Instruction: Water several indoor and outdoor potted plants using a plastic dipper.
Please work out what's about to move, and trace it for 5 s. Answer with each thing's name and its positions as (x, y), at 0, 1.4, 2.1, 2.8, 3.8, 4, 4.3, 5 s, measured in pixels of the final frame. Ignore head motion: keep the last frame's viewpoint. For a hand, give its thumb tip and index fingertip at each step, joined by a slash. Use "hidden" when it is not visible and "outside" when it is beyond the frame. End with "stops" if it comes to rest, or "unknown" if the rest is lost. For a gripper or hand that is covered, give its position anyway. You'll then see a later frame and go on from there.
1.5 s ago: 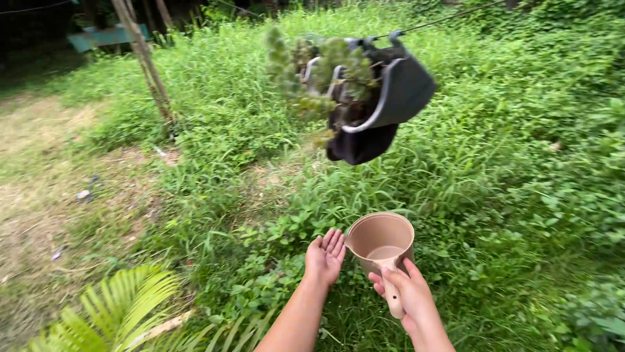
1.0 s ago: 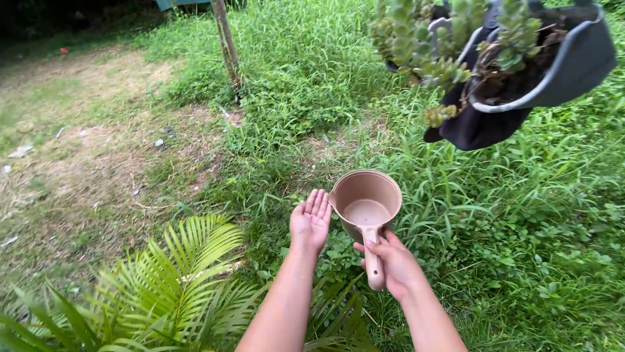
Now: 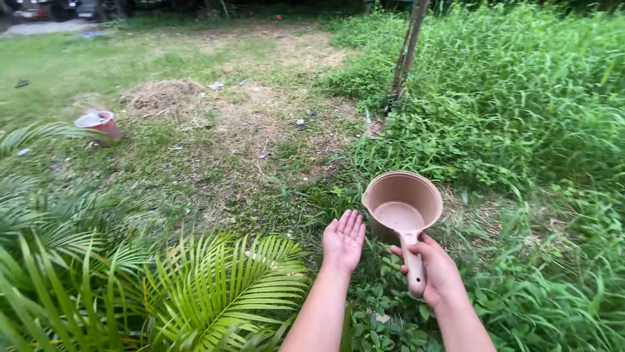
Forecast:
beige plastic dipper: (401, 212) (335, 128) (252, 97) (208, 77) (116, 59) (105, 57) (86, 56) (58, 47)
left hand: (334, 221)/(349, 210) (288, 142)/(300, 134) (207, 122)/(216, 113) (177, 105)/(180, 98) (81, 85)/(84, 80) (69, 83)/(73, 78) (53, 81)/(57, 76) (30, 74)/(30, 71)
right hand: (413, 246)/(413, 229) (338, 145)/(339, 141) (260, 110)/(260, 108) (220, 83)/(217, 85) (130, 65)/(129, 67) (117, 63)/(116, 65) (96, 63)/(94, 64) (71, 51)/(67, 54)

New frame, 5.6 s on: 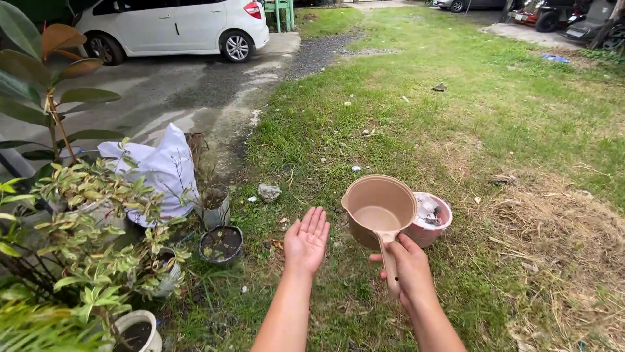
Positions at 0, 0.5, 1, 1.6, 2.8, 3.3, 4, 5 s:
beige plastic dipper: (379, 215) (352, 149) (337, 133) (357, 98) (332, 59) (310, 58) (296, 50) (248, 39)
left hand: (297, 222)/(313, 209) (287, 157)/(300, 150) (279, 147)/(291, 141) (318, 111)/(327, 106) (305, 65)/(312, 62) (286, 65)/(292, 62) (277, 58)/(280, 55) (232, 46)/(235, 45)
right hand: (389, 244)/(387, 233) (357, 168)/(368, 163) (343, 149)/(353, 144) (366, 109)/(369, 107) (336, 68)/(341, 67) (317, 64)/(319, 63) (304, 55)/(304, 55) (257, 45)/(256, 44)

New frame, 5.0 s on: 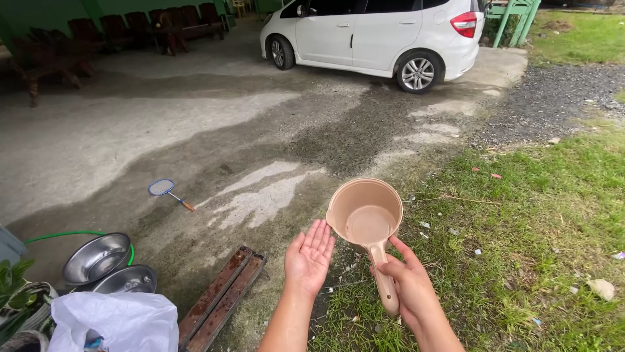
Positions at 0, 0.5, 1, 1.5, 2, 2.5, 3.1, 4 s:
beige plastic dipper: (366, 219) (335, 157) (322, 114) (290, 99) (239, 78) (200, 69) (160, 69) (75, 98)
left hand: (301, 232)/(318, 220) (290, 178)/(301, 168) (285, 142)/(293, 134) (260, 123)/(266, 117) (215, 103)/(220, 98) (180, 97)/(181, 91) (155, 108)/(150, 103) (73, 124)/(67, 121)
right hand: (382, 266)/(390, 238) (353, 183)/(355, 168) (339, 131)/(338, 122) (304, 111)/(303, 105) (253, 88)/(253, 84) (218, 76)/(213, 73) (182, 74)/(172, 73) (103, 97)/(91, 101)

